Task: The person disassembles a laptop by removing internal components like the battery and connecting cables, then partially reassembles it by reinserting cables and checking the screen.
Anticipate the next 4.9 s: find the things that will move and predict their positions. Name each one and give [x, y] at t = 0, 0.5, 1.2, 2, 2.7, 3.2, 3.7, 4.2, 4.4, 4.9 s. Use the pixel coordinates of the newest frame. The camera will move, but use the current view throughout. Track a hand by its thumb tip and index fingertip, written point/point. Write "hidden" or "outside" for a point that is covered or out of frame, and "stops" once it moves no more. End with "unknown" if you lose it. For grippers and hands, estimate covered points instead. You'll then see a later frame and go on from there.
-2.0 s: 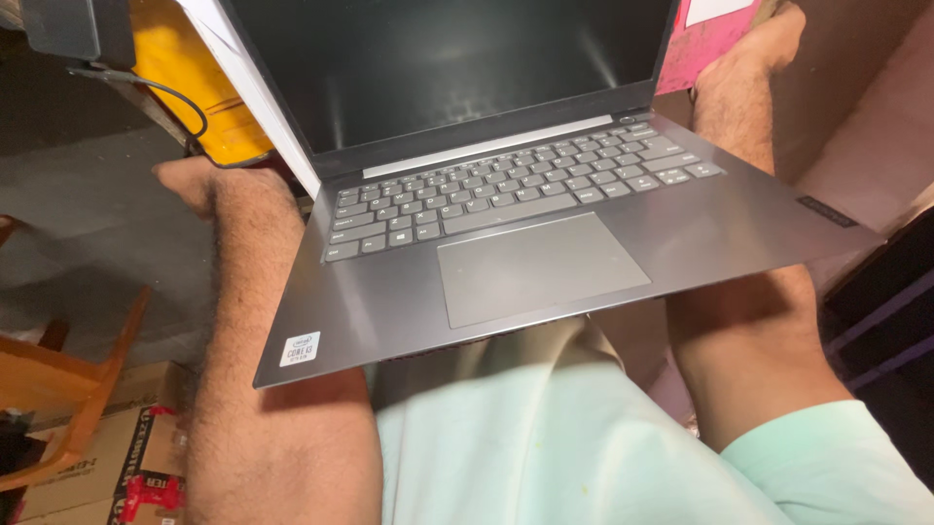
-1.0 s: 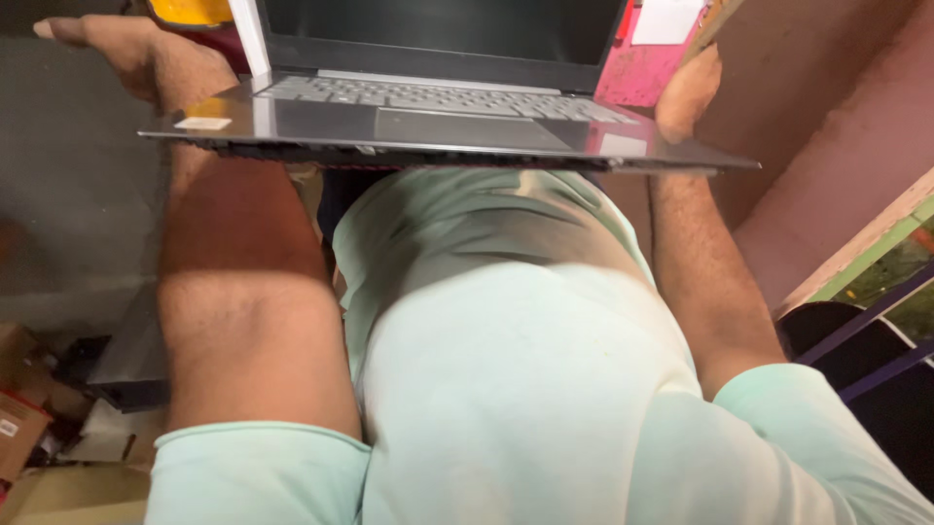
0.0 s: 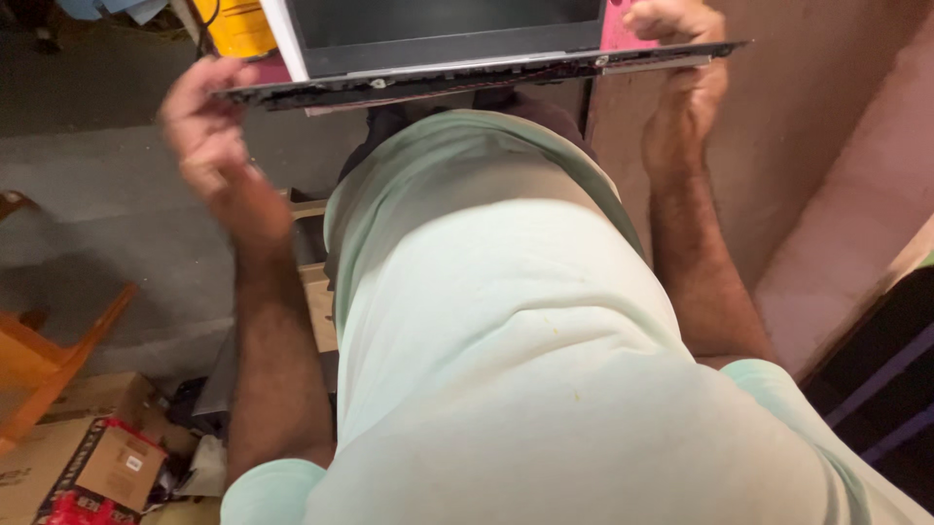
gray laptop with bottom cover removed: [455, 61] [436, 38] [441, 20] outside stops
left hand: [201, 163]/[193, 76] [253, 70]/[271, 102] outside [278, 61]/[265, 51] [375, 141]/[301, 77] [369, 127]/[300, 73] [370, 127]/[308, 75] [371, 130]/[309, 78] stops
right hand: [690, 80]/[656, 28] [647, 20]/[629, 13] outside [622, 32]/outside [509, 125]/[521, 61] [614, 52]/[625, 22] [591, 95]/[596, 59] [570, 114]/[584, 72] [564, 116]/[577, 72] [546, 124]/[570, 68]

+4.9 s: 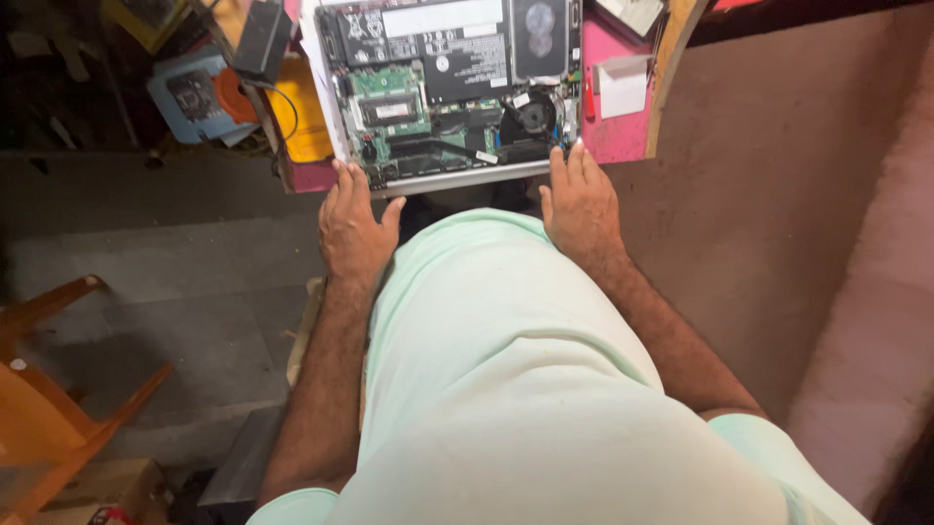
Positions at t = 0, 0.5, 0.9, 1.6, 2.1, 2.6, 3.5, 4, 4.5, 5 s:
left hand: [401, 204]/[353, 163] [404, 174]/[356, 129] [443, 174]/[408, 104] [436, 178]/[437, 128] [434, 192]/[407, 127] [374, 197]/[336, 176] [384, 194]/[353, 183] [385, 191]/[341, 163] [412, 194]/[369, 149] [421, 201]/[368, 154]
right hand: [544, 194]/[559, 150] [537, 196]/[558, 157] [541, 190]/[572, 148] [554, 195]/[569, 169] [547, 202]/[558, 188] [593, 164]/[600, 147] [569, 165]/[583, 143] [571, 166]/[587, 150] [566, 170]/[584, 151] [549, 169]/[589, 127]

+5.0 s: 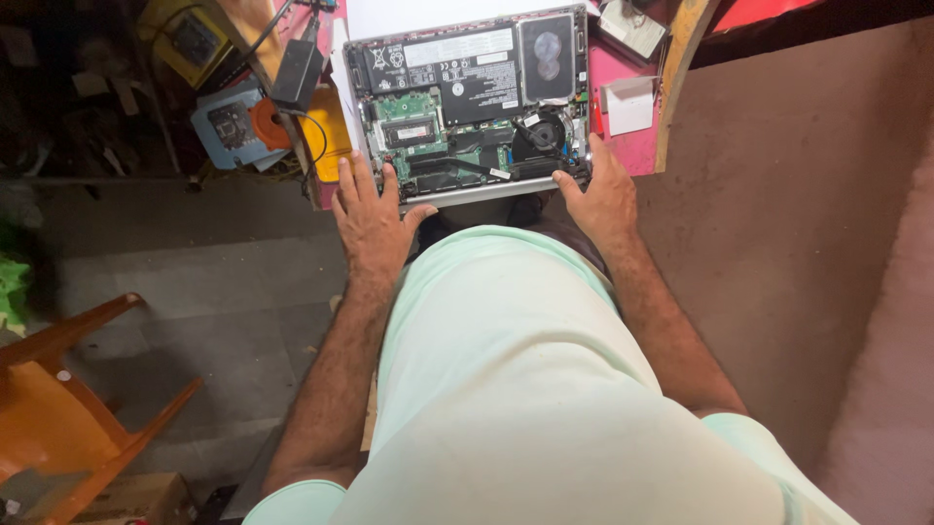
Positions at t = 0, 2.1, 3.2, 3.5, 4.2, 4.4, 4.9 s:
left hand: [434, 208]/[385, 165] [435, 187]/[402, 147] [422, 208]/[383, 172] stops
right hand: [557, 175]/[596, 134] [536, 199]/[581, 169] [548, 195]/[595, 144] [552, 194]/[595, 146] [578, 180]/[588, 147] stops

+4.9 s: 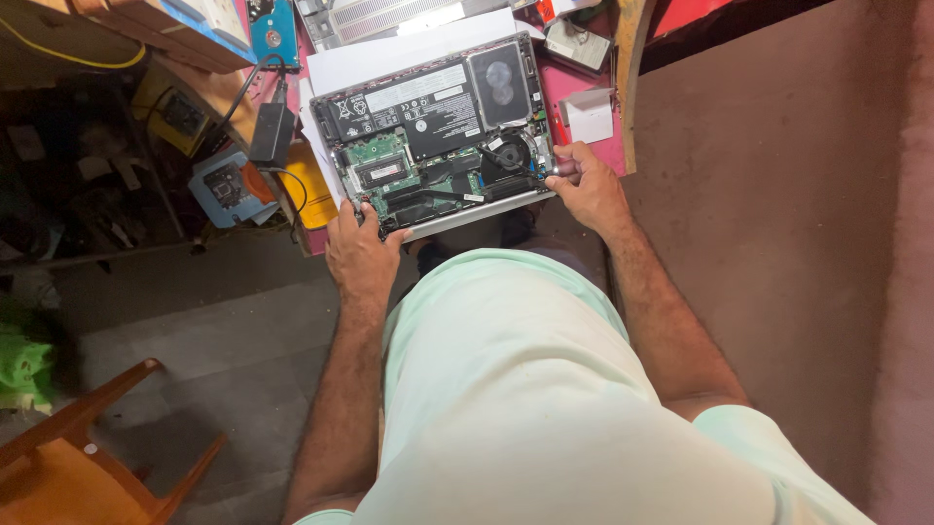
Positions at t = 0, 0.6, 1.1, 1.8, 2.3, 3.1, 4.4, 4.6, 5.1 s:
left hand: [409, 235]/[366, 206] [409, 235]/[366, 206] [409, 235]/[365, 204] [411, 232]/[364, 202] [446, 211]/[390, 166] [451, 221]/[391, 166] [480, 132]/[417, 73] stops
right hand: [549, 182]/[557, 154] [547, 181]/[557, 150] [547, 179]/[559, 149] [547, 179]/[559, 149] [546, 180]/[558, 150] [516, 164]/[537, 103] [435, 123]/[451, 65] [442, 117]/[456, 52] [443, 114]/[455, 41]

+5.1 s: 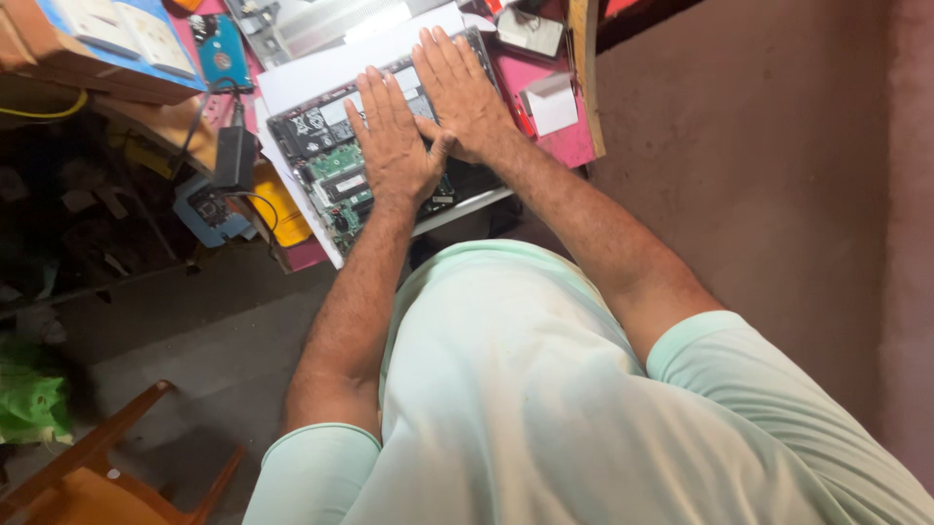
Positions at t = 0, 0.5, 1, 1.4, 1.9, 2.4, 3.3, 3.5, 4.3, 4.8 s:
left hand: [458, 131]/[384, 78] [385, 130]/[302, 95] [390, 135]/[305, 99] stops

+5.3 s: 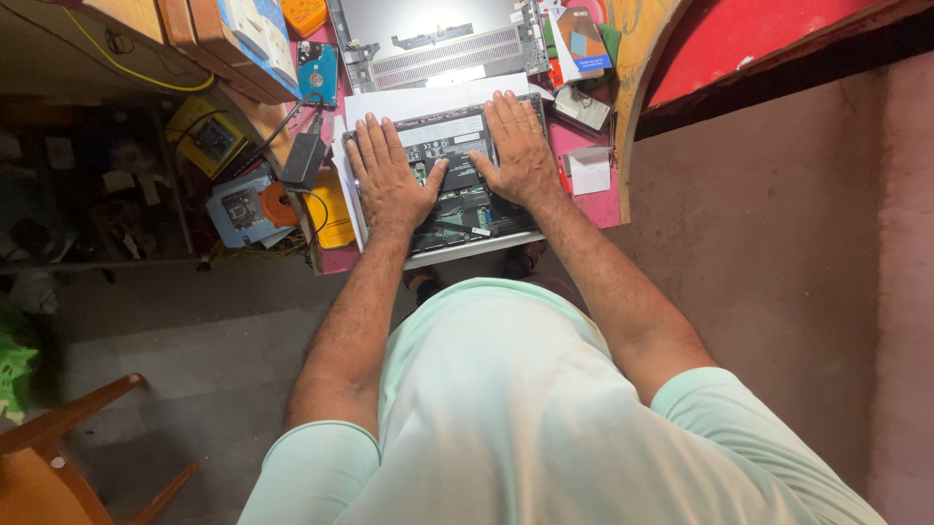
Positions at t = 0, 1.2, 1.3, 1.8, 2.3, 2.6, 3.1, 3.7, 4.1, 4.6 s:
left hand: [444, 164]/[380, 120] [397, 271]/[332, 245] [402, 267]/[338, 240] [418, 271]/[358, 236] [437, 252]/[382, 208] [407, 260]/[344, 229] [413, 263]/[351, 230] [449, 272]/[414, 224] stops
right hand: [472, 155]/[491, 101] [526, 251]/[555, 200] [501, 263]/[516, 209] [480, 267]/[478, 217] [486, 264]/[491, 221] [498, 266]/[496, 255] [497, 273]/[498, 264] stops

